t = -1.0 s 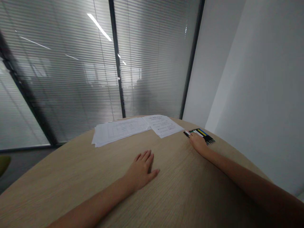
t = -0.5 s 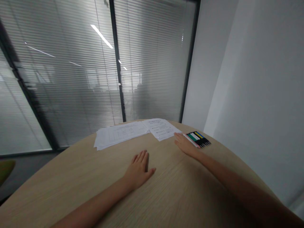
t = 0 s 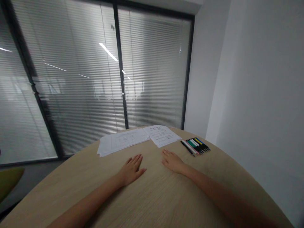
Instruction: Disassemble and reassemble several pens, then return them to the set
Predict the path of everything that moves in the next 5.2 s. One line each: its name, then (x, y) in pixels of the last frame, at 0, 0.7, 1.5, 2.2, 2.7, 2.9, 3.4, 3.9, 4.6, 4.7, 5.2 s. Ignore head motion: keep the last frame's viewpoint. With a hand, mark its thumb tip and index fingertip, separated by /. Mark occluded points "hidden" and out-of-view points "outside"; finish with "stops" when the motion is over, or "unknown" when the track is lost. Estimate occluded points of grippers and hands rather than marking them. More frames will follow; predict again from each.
left hand: (145, 169)/(142, 157) (145, 168)/(142, 158) (145, 168)/(142, 157) (149, 167)/(148, 156) (197, 154)/(185, 143) (201, 153)/(187, 141) (196, 148)/(187, 142) (195, 148)/(187, 141) (194, 144)/(187, 139) (193, 144)/(189, 139) (196, 147)/(191, 141)
right hand: (163, 161)/(161, 153) (189, 145)/(190, 146) (188, 146)/(189, 146) (190, 138)/(190, 138) unknown

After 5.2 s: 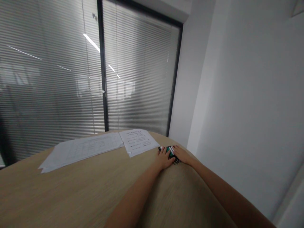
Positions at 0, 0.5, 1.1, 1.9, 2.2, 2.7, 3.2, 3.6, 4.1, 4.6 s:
left hand: (174, 157)/(170, 150) (159, 149)/(160, 147) (158, 148)/(159, 146) (162, 155)/(160, 152) (169, 158)/(163, 160) (171, 168)/(166, 163) (171, 166)/(165, 162) (173, 163)/(165, 161) (164, 156)/(162, 153) (164, 158)/(163, 155)
right hand: (173, 151)/(171, 147) (172, 169)/(168, 150) (169, 168)/(164, 151) (187, 151)/(184, 162) (186, 150)/(184, 161) (184, 151)/(181, 151) (180, 151)/(177, 149) (175, 165)/(172, 154) (173, 164)/(170, 155) (179, 164)/(177, 153)

